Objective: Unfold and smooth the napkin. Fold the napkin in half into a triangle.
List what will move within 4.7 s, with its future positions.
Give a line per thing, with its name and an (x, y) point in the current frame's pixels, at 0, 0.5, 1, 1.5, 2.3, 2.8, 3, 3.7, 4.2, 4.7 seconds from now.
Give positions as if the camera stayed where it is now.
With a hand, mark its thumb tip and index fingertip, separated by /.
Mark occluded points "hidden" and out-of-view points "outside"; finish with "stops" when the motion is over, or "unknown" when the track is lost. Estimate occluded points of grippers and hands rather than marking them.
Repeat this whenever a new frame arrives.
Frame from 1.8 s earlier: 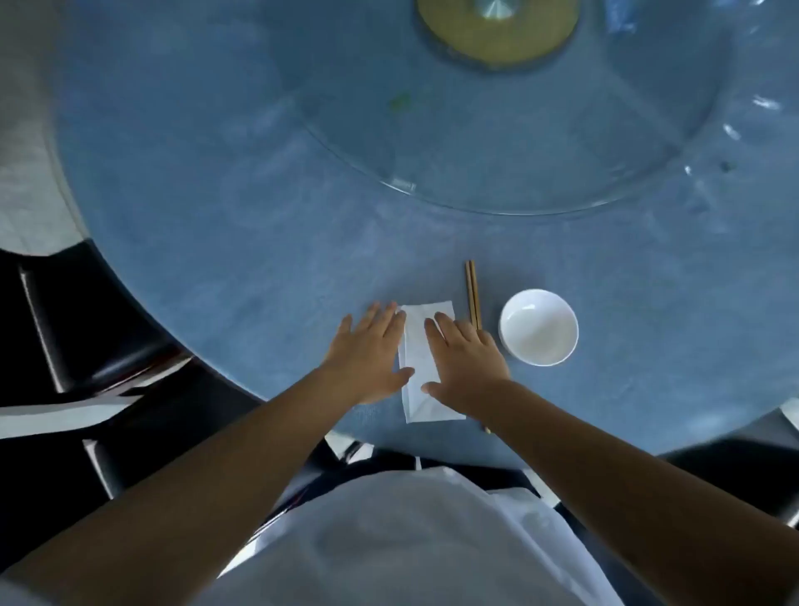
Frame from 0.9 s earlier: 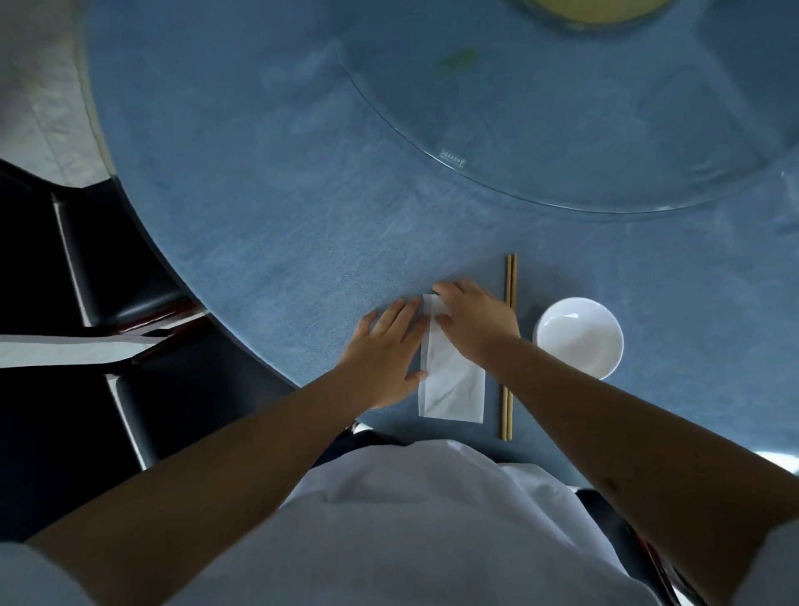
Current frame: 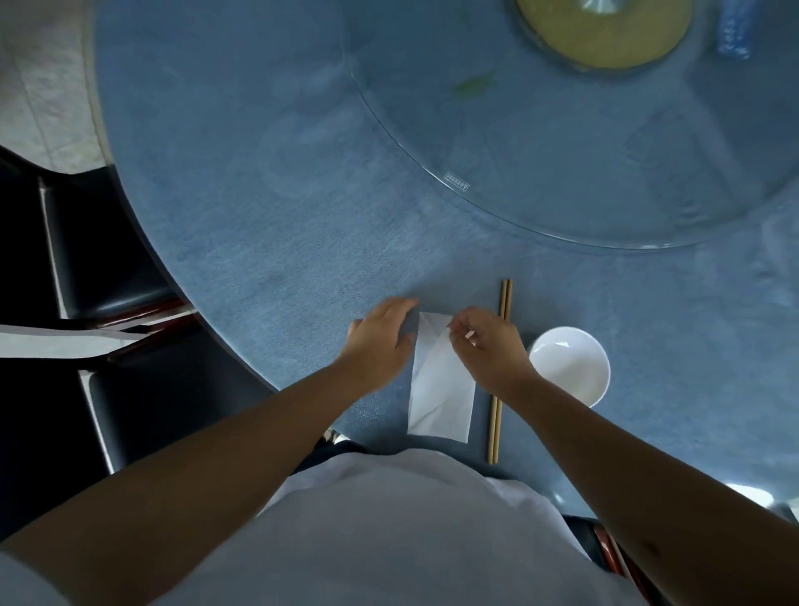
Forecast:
white paper napkin: (443, 376) (439, 396) (403, 393) (350, 411) (384, 353) (383, 328) (384, 329) stops
left hand: (408, 332)/(414, 295) (444, 367)/(445, 361) (378, 370)/(379, 375) (317, 391)/(325, 399) (330, 296)/(329, 303) (376, 323)/(365, 281) (384, 348)/(368, 300) (370, 371)/(361, 317) (348, 378)/(321, 309) (324, 363)/(311, 345)
right hand: (458, 331)/(452, 332) (456, 365)/(459, 359) (458, 363)/(430, 335) (405, 397)/(413, 405) (445, 308)/(452, 321) (391, 328)/(404, 283) (389, 341)/(402, 299) (395, 376)/(409, 325) (413, 370)/(442, 318) (429, 285)/(433, 266)

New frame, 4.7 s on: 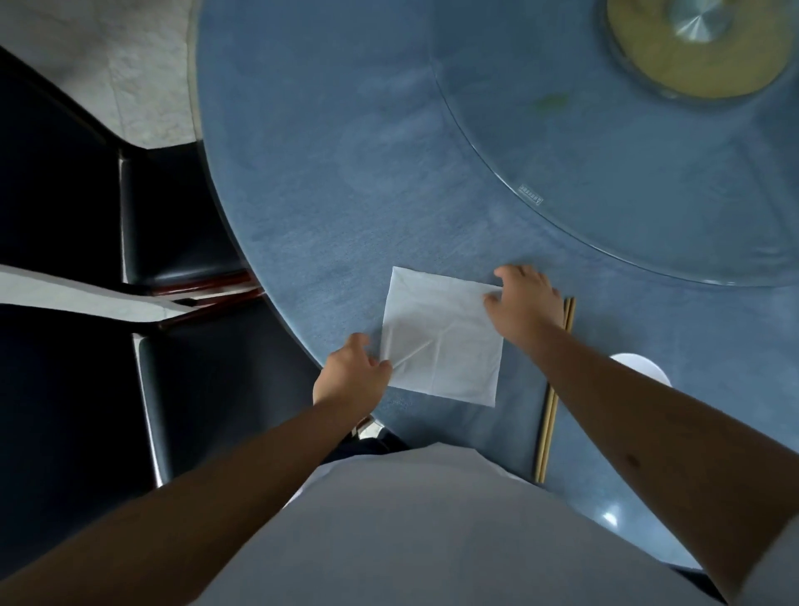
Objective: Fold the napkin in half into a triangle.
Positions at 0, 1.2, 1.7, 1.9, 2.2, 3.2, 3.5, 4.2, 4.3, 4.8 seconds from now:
left hand: (383, 358)/(369, 338) (366, 329)/(370, 336) (369, 303)/(365, 293) (408, 361)/(408, 321) (429, 418)/(441, 379) (417, 372)/(404, 315) (424, 334)/(402, 285) (425, 283)/(425, 278) (422, 283)/(424, 277) (406, 310)/(409, 308)
right hand: (493, 294)/(497, 276) (506, 327)/(512, 340) (515, 338)/(520, 348) (488, 327)/(498, 304) (462, 284)/(468, 272) (453, 310)/(459, 271) (466, 289)/(478, 265) (455, 291)/(457, 261) (454, 291)/(456, 275) (465, 315)/(461, 303)

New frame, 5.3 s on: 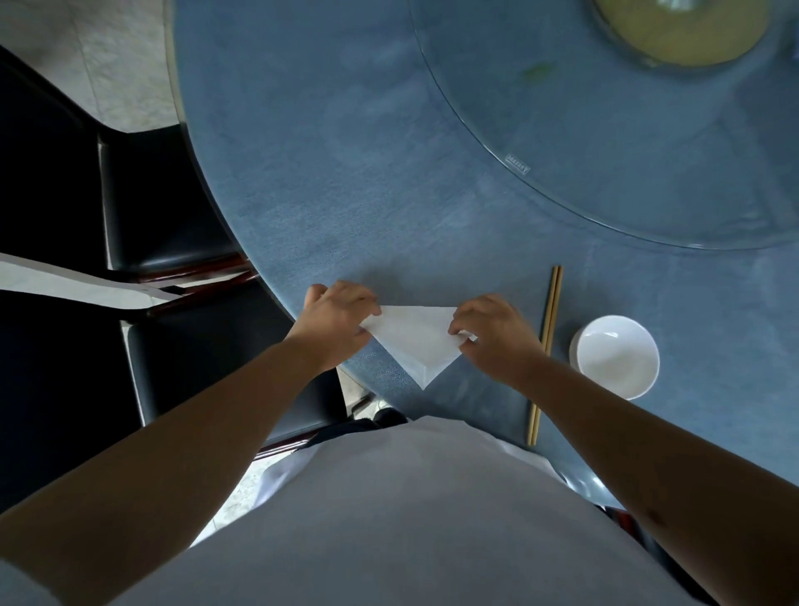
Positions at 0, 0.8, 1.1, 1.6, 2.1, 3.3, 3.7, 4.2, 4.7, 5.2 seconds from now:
white paper napkin: (419, 339) (422, 339) (422, 340) (422, 336) (426, 332) (434, 328) (434, 326) (431, 325) (425, 322) (425, 322)
left hand: (363, 332)/(374, 313) (372, 354)/(361, 303) (377, 372)/(370, 322) (377, 363)/(369, 313) (380, 350)/(369, 304) (362, 298)/(365, 300) (362, 293)/(364, 299) (355, 293)/(355, 302) (353, 289)/(350, 294) (363, 300)/(355, 307)
right hand: (469, 341)/(455, 334) (465, 341)/(476, 307) (501, 321)/(504, 304) (497, 306)/(493, 315) (480, 313)/(483, 296) (466, 342)/(468, 301) (486, 331)/(507, 288) (476, 323)/(511, 283) (469, 315)/(498, 270) (446, 369)/(452, 323)

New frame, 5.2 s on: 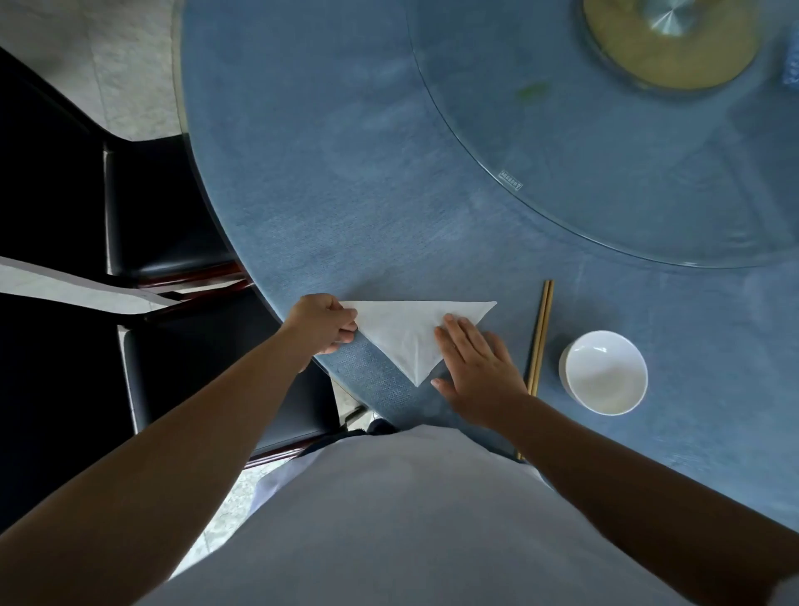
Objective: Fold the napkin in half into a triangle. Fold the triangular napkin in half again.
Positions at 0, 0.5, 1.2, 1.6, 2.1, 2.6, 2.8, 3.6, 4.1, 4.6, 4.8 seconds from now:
white paper napkin: (416, 332) (408, 318) (388, 323) (410, 317) (416, 317) (414, 320) (415, 317) (408, 290) stops
left hand: (356, 310)/(347, 316) (357, 294)/(353, 296) (369, 249)/(360, 249) (414, 244)/(413, 248) (405, 323)/(407, 276) (394, 350)/(392, 304) (396, 353)/(390, 303) (373, 328)/(365, 326) (369, 318)/(361, 325) (369, 319)/(362, 323) (370, 320)/(362, 317)
right hand: (436, 380)/(443, 334) (436, 330)/(450, 289) (415, 353)/(418, 353) (431, 367)/(428, 379) (436, 356)/(445, 331) (461, 360)/(429, 345) (450, 352)/(433, 351) (420, 276)/(436, 285) (427, 264)/(433, 277) stops

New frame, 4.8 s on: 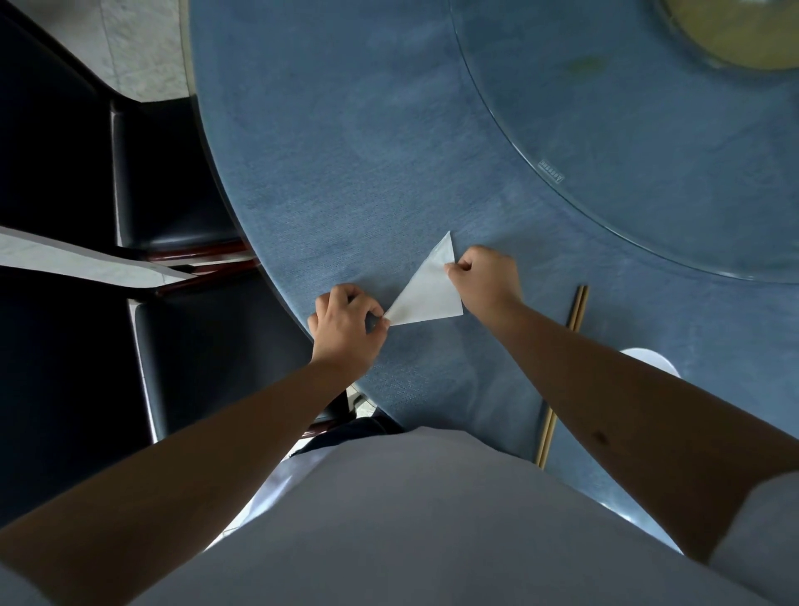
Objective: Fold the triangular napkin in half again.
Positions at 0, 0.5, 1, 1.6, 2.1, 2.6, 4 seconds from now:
white paper napkin: (432, 291) (433, 285) (427, 291) (430, 293) (431, 292) (434, 292) (398, 313)
left hand: (387, 320)/(378, 316) (420, 357)/(406, 302) (415, 370)/(395, 311) (406, 386)/(385, 326) (383, 323)/(372, 318) (383, 320)/(379, 321) (366, 293)/(369, 294)
right hand: (452, 263)/(463, 276) (432, 355)/(445, 304) (427, 336)/(437, 282) (450, 278)/(457, 234) (447, 248)/(443, 232) (446, 247)/(442, 235) (422, 316)/(424, 317)

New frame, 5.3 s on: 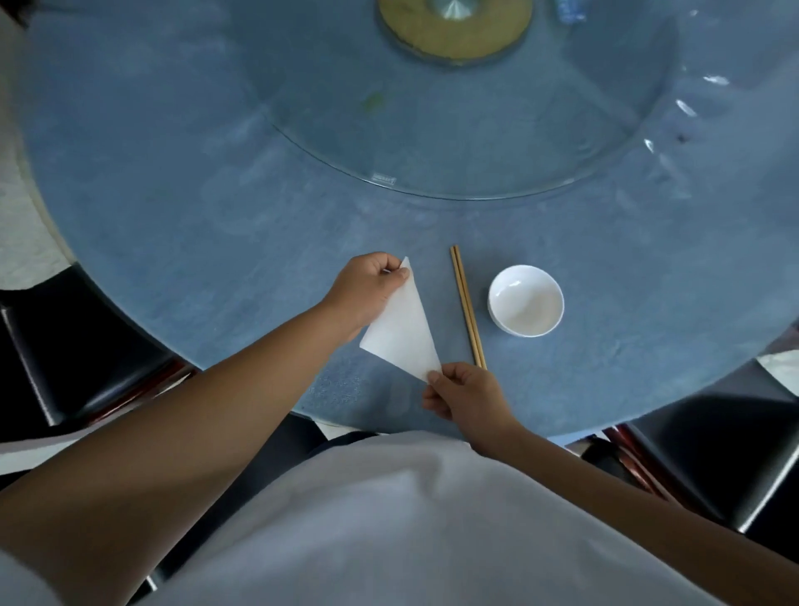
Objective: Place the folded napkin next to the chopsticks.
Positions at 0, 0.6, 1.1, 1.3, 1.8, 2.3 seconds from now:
white paper napkin: (402, 330) (428, 338) (434, 336) stops
left hand: (407, 270)/(405, 281) (432, 284)/(430, 295) (442, 282)/(435, 292) (443, 281)/(436, 275) (428, 318)/(439, 291) (439, 314)/(445, 275)
right hand: (432, 373)/(427, 389) (452, 380)/(447, 399) (458, 375)/(453, 392) (461, 381)/(459, 407) (450, 405)/(447, 381) (466, 390)/(457, 373)

